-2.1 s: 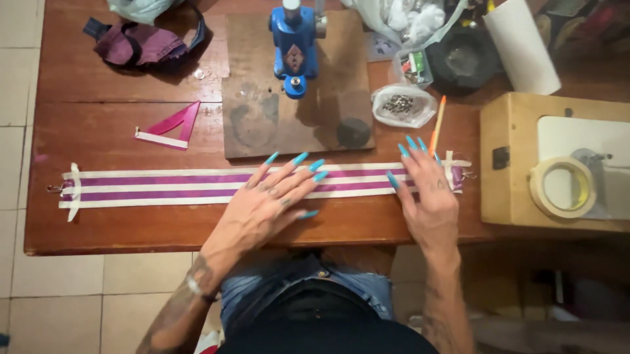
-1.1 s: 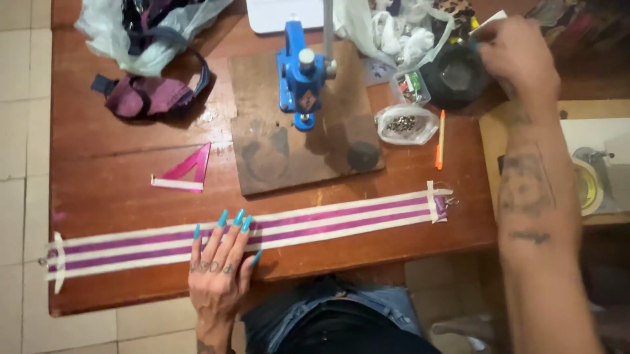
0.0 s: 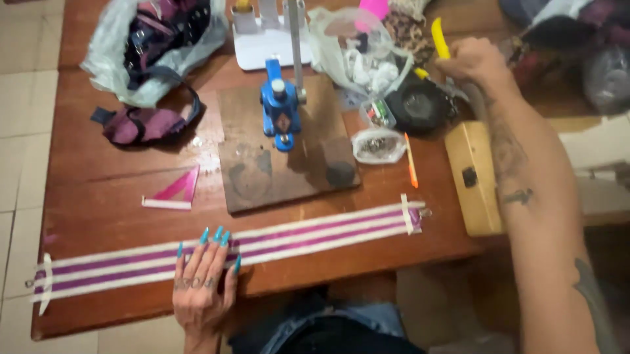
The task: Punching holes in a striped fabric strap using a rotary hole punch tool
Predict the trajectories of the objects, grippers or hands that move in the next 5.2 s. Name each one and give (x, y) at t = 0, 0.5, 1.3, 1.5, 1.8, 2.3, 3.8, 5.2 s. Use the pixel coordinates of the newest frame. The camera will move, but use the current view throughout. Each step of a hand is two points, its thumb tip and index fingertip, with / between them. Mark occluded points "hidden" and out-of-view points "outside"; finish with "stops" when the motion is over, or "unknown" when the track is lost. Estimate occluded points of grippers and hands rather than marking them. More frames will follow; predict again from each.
yellow-handled rotary hole punch: (448, 79) (491, 66) (357, 280) (346, 252) (356, 246) (362, 272) (386, 284) (381, 286)
left hand: (232, 262)/(225, 244) (263, 260)/(262, 247) (328, 303)/(326, 314) (320, 292)/(305, 293) (332, 286)/(326, 271) (338, 298)/(334, 287) (355, 299)/(348, 287) (336, 290)/(327, 289)
right hand: (440, 65)/(446, 63) (533, 55)/(532, 58) (327, 277)/(357, 278) (352, 151)/(320, 171) (406, 223)/(380, 189) (413, 267)/(378, 237) (451, 281)/(415, 241) (453, 271)/(407, 288)

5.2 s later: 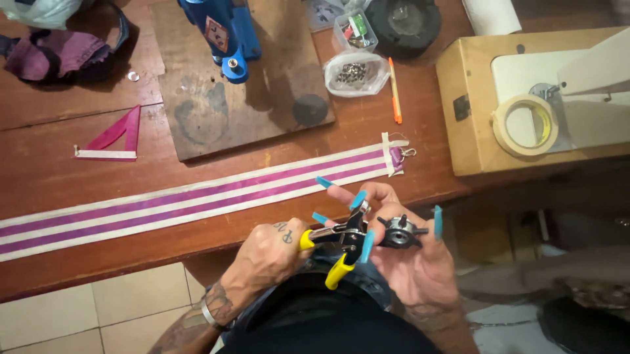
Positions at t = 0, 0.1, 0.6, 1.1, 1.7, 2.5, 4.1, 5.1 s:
yellow-handled rotary hole punch: (352, 236) (350, 235) (351, 237) (348, 227) (356, 232) (364, 230) (452, 204) (434, 247)
left hand: (309, 241)/(299, 240) (311, 242)/(297, 238) (313, 245)/(301, 242) (313, 243)/(296, 239) (330, 257)/(319, 249) (335, 250)/(326, 241) (336, 206)/(345, 165) unknown
right hand: (432, 219)/(374, 241) (426, 211)/(370, 230) (418, 209)/(374, 224) (411, 199)/(378, 177) (410, 200)/(378, 203) (435, 210)/(375, 200) (451, 252)/(435, 221) (403, 296)/(387, 256)

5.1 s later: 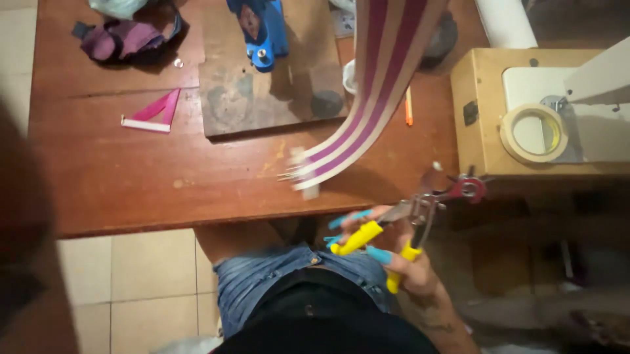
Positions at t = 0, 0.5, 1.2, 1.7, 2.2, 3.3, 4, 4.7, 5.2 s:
purple and white striped strap: hidden (198, 156) (203, 149) (220, 153) (222, 147) (222, 148) (219, 151) stops
yellow-handled rotary hole punch: (415, 212) (424, 184) (405, 206) (407, 212) (404, 203) (402, 199) (402, 205) (401, 200) (399, 200)
right hand: (381, 255)/(371, 218) (388, 220)/(387, 185) (385, 243)/(384, 212) (393, 252)/(390, 241) (394, 231)/(387, 226) (389, 221)/(380, 221) (388, 230)/(383, 236) (386, 226)/(378, 240) (386, 224)/(378, 242)

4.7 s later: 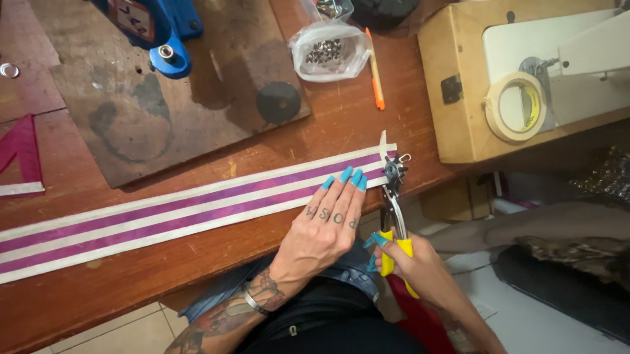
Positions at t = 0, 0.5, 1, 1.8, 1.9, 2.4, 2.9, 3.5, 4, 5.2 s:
yellow-handled rotary hole punch: (393, 209) (393, 211) (394, 211) (397, 215) (395, 212) (401, 211) (402, 221) (395, 217) (394, 218) (389, 224)
left hand: (353, 214)/(363, 186) (352, 215)/(363, 187) (377, 250)/(357, 245) (416, 229)/(397, 238) (412, 234)/(389, 238) (291, 226)/(283, 184) stops
right hand: (384, 244)/(377, 261) (384, 243)/(380, 265) (381, 245)/(388, 260) (385, 263)/(383, 259) (385, 259)/(385, 257) (384, 256)/(383, 252) (400, 261)/(393, 249) (391, 257)/(387, 250) (389, 257)/(384, 256) (374, 272)/(364, 255)

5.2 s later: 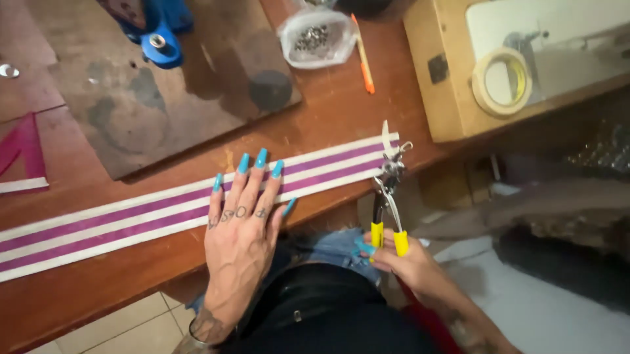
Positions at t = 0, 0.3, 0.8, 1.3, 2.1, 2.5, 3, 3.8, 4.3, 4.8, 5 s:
yellow-handled rotary hole punch: (386, 206) (383, 202) (380, 201) (378, 203) (368, 206) (371, 206) (371, 205) (368, 204) (363, 208) stops
right hand: (373, 253)/(363, 238) (372, 248)/(362, 238) (370, 246)/(359, 238) (364, 245)/(366, 256) (357, 251)/(351, 235) (358, 250)/(352, 239) (357, 249)/(354, 247) (352, 246)/(358, 253) (352, 263)/(343, 248) (350, 251)/(343, 247) (351, 250)/(345, 250)

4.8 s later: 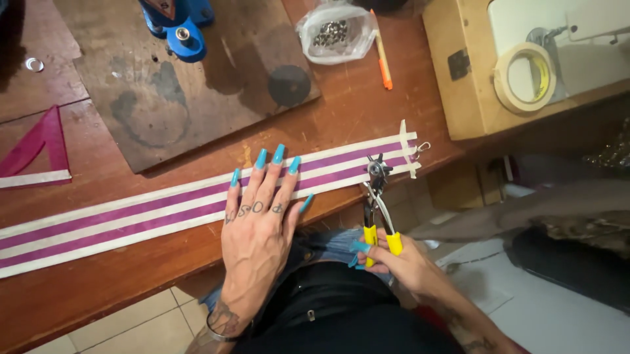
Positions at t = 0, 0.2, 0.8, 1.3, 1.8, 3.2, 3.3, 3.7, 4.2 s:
purple and white striped strap: (172, 209) (172, 209) (172, 209) (171, 206) (170, 208) (182, 215) stops
left hand: (301, 201)/(296, 168) (301, 200)/(295, 167) (301, 200)/(295, 166) (300, 201)/(294, 170) (298, 202)/(291, 171) (298, 209)/(290, 172) (296, 210)/(289, 174) stops
right hand: (366, 248)/(358, 245) (367, 248)/(360, 247) (358, 248)/(367, 263) (355, 260)/(351, 253) (356, 257)/(351, 249) (374, 252)/(363, 243) (373, 252)/(361, 244) (372, 254)/(360, 247) (376, 248)/(363, 244)

